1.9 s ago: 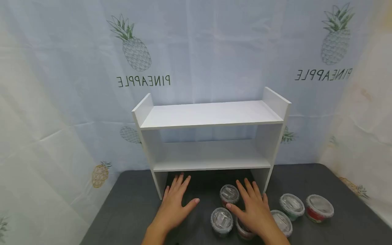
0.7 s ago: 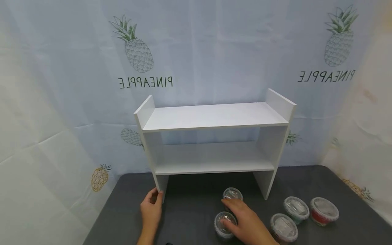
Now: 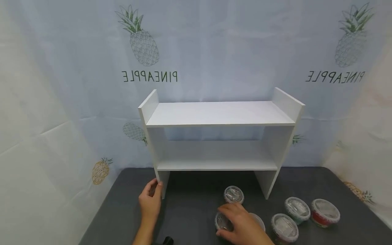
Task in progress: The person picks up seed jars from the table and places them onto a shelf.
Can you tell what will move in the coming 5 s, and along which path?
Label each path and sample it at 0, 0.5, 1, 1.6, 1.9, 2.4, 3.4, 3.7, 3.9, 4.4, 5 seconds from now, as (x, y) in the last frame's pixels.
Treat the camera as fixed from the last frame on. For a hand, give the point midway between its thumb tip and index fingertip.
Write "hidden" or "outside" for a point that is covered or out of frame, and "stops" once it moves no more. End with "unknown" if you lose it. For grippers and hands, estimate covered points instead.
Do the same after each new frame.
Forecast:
clear lidded seed jar with teal label: (224, 223) (224, 223) (217, 226) (208, 228) (210, 224) (245, 161) (247, 144) (253, 143) (256, 143) stops
left hand: (157, 182) (156, 166) stops
right hand: (216, 225) (220, 228) (213, 230) (208, 230) (209, 223) (245, 158) (249, 139) (257, 137) (257, 137) (257, 138) (260, 140)

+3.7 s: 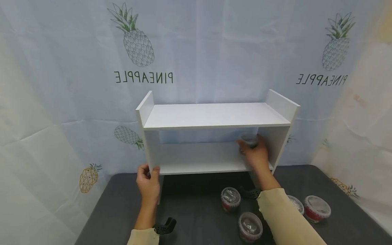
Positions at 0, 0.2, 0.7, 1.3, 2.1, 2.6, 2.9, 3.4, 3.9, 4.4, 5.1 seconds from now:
right hand: (252, 138) (252, 138) (252, 138) (255, 140) (271, 161) (268, 171) (264, 171) (222, 195) (215, 206) (218, 205) (226, 205)

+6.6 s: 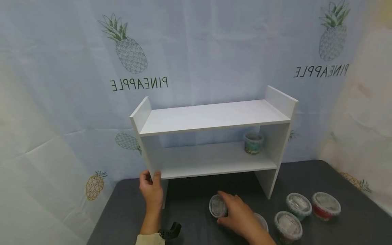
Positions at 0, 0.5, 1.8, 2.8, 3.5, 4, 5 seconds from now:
clear lidded seed jar with red and black label: (219, 206) (219, 198) (212, 154) (206, 155) (207, 148) stops
right hand: (218, 211) (217, 199) (211, 151) (206, 151) (207, 144) stops

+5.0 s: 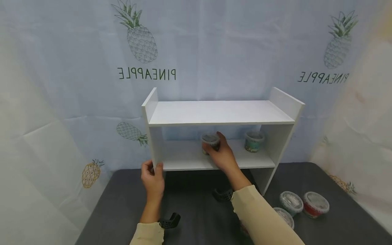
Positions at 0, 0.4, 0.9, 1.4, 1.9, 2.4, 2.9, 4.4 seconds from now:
right hand: (212, 138) (213, 138) (215, 138) (222, 143) (242, 173) (257, 203) (256, 216) (251, 221)

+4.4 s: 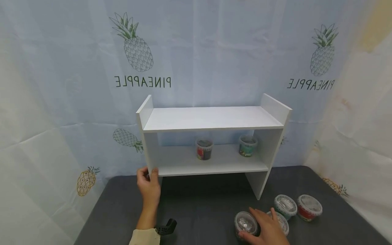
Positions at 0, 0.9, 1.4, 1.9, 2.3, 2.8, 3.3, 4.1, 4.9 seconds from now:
clear lidded seed jar with red label: (246, 225) (246, 224) (243, 225) (236, 228) (235, 227) (234, 225) (232, 225) (231, 226) (227, 221)
right hand: (246, 224) (244, 226) (240, 228) (232, 230) (231, 227) (231, 225) (230, 225) (229, 225) (224, 221)

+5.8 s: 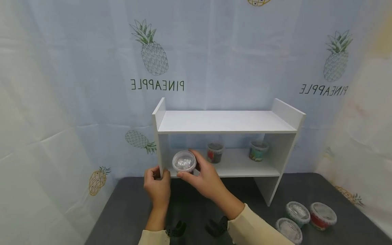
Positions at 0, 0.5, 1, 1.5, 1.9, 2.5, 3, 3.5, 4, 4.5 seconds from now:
clear lidded seed jar with red label: (184, 163) (174, 157) (174, 156) (175, 152) stops
right hand: (182, 163) (171, 154) (173, 152) (174, 149) (175, 148) (176, 147) (177, 146) (185, 157) (249, 192) (290, 216)

